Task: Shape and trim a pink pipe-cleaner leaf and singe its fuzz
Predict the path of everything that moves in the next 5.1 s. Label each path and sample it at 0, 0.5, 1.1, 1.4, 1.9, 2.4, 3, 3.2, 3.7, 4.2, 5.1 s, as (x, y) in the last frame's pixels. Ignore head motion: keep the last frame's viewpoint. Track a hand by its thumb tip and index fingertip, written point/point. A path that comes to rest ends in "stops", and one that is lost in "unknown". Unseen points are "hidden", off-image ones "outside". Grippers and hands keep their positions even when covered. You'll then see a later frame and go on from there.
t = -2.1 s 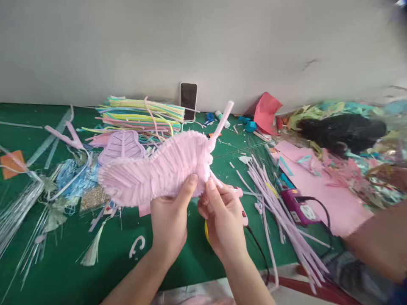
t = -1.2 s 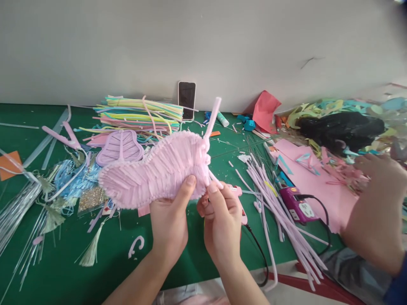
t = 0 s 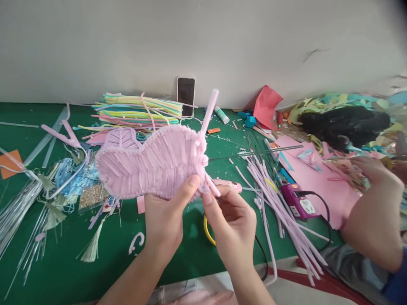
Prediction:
pink pipe-cleaner leaf with wire stem: (156, 166) (154, 167) (156, 164) (156, 164) (158, 164) (167, 165) (170, 164) stops
left hand: (199, 172)/(192, 170) (202, 178)/(185, 160) (199, 174)/(187, 170) (198, 172)/(189, 169) (199, 173)/(184, 155) (206, 178)/(193, 162) (210, 182)/(193, 160) (214, 181)/(195, 162) (212, 180)/(198, 172) (211, 179)/(199, 170) (198, 177)/(195, 172)
right hand: (204, 193)/(202, 202) (210, 190)/(215, 204) (208, 194)/(212, 205) (208, 196)/(207, 200) (206, 198)/(205, 193) (212, 181)/(211, 183) (211, 179)/(207, 181) (209, 180)/(208, 187) (208, 179)/(209, 185) (207, 177)/(208, 181) (210, 181)/(200, 180)

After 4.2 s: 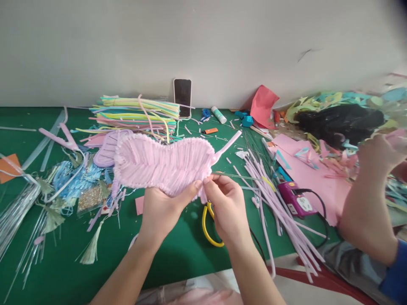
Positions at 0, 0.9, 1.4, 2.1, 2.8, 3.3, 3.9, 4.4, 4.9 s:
pink pipe-cleaner leaf with wire stem: (165, 164) (168, 164) (166, 164) (163, 165) (165, 164) (168, 164) (161, 166) (154, 166) (149, 166)
left hand: (206, 179)/(195, 170) (195, 177)/(192, 173) (199, 182)/(192, 174) (196, 176)/(191, 182) (205, 186)/(194, 182) (201, 183)/(193, 183) (197, 178)/(192, 178) (188, 174)/(184, 172) (184, 172)/(177, 166)
right hand: (203, 177)/(204, 181) (206, 181)/(196, 180) (190, 197)/(196, 192) (197, 194)/(194, 191) (197, 192)/(199, 197) (203, 191)/(202, 201) (206, 189)/(200, 196) (221, 195)/(231, 202) (221, 194)/(233, 195)

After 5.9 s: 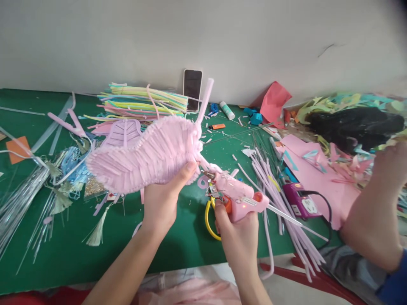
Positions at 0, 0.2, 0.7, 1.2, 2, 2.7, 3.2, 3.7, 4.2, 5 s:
pink pipe-cleaner leaf with wire stem: (149, 158) (149, 158) (150, 158) (149, 158) (149, 158) (148, 158) (146, 157) (149, 159) (154, 157) (150, 178)
pink hot glue gun: (239, 194) (239, 194) (239, 194) (238, 192) (239, 192) (239, 192) (244, 184) (248, 186) stops
left hand: (198, 161)/(188, 163) (195, 159)/(184, 157) (196, 161)/(186, 162) (194, 159)/(185, 161) (194, 158)/(185, 158) (193, 159)/(182, 154) (190, 160)/(182, 159) (195, 161)/(184, 157) (195, 161)/(184, 160) (194, 169)/(188, 159)
right hand: (217, 199)/(228, 200) (217, 201)/(227, 203) (217, 201)/(227, 201) (216, 202)/(225, 205) (217, 201)/(228, 211) (215, 200)/(226, 206) (240, 187)/(252, 190) (205, 179)/(207, 172) (205, 178)/(205, 182) (201, 174)/(200, 184)

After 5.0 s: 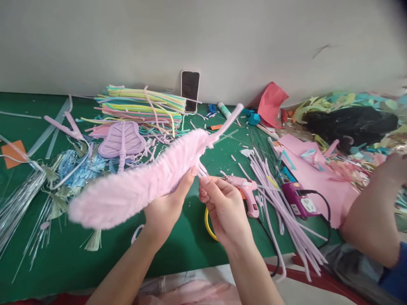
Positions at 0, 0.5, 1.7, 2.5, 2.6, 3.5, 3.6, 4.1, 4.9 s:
pink pipe-cleaner leaf with wire stem: (149, 180) (168, 193) (169, 159) (166, 156) (166, 155) (166, 153) (165, 154) (158, 162) (158, 162)
left hand: (193, 171)/(187, 161) (196, 172)/(189, 166) (202, 169)/(196, 163) (203, 168)/(194, 156) (203, 168)/(194, 155) (201, 169)/(194, 169) (199, 166)/(194, 160) (203, 171)/(190, 163) (203, 168)/(190, 159)
right hand: (200, 175)/(200, 185) (198, 170)/(197, 178) (206, 176)/(206, 183) (218, 186)/(207, 193) (213, 189)/(203, 196) (206, 186)/(205, 190) (206, 188)/(206, 189) (202, 192)/(205, 178) (206, 186)/(206, 179)

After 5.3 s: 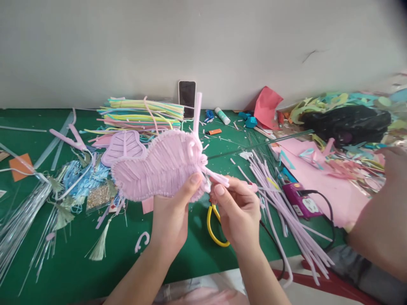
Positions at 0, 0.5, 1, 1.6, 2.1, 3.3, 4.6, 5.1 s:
pink pipe-cleaner leaf with wire stem: (162, 168) (160, 169) (159, 170) (164, 166) (163, 167) (165, 167) (172, 164) (167, 162)
left hand: (200, 172)/(188, 162) (204, 173)/(193, 173) (206, 174)/(194, 177) (204, 170)/(194, 173) (207, 173)/(198, 175) (205, 180)/(195, 166) (210, 184)/(196, 164) (202, 175)/(195, 171)
right hand: (214, 186)/(211, 182) (205, 187)/(205, 185) (204, 185)/(203, 187) (210, 181)/(204, 190) (205, 179)/(201, 183) (213, 178)/(206, 181) (208, 182)/(208, 186) (205, 204)/(205, 180)

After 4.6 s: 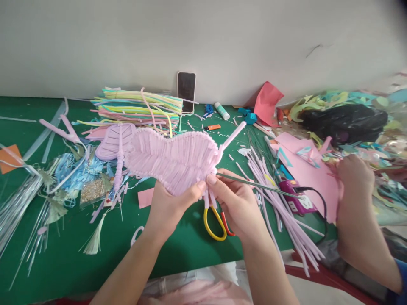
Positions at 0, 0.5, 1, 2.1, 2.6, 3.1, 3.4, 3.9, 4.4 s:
pink pipe-cleaner leaf with wire stem: (170, 158) (165, 156) (164, 157) (148, 166) (145, 177) (153, 164) (169, 159) stops
left hand: (209, 180)/(195, 159) (201, 170)/(194, 166) (202, 172)/(196, 170) (200, 174)/(201, 185) (201, 177)/(186, 159) (207, 173)/(199, 168) (205, 172)/(199, 169) (212, 177)/(209, 177) (210, 175)/(206, 174)
right hand: (207, 178)/(206, 182) (204, 200)/(204, 175) (201, 197)/(205, 186) (209, 191)/(205, 185) (209, 179)/(207, 196) (200, 187)/(202, 196) (218, 214)/(212, 186) (203, 199)/(212, 190) (206, 194)/(208, 188)

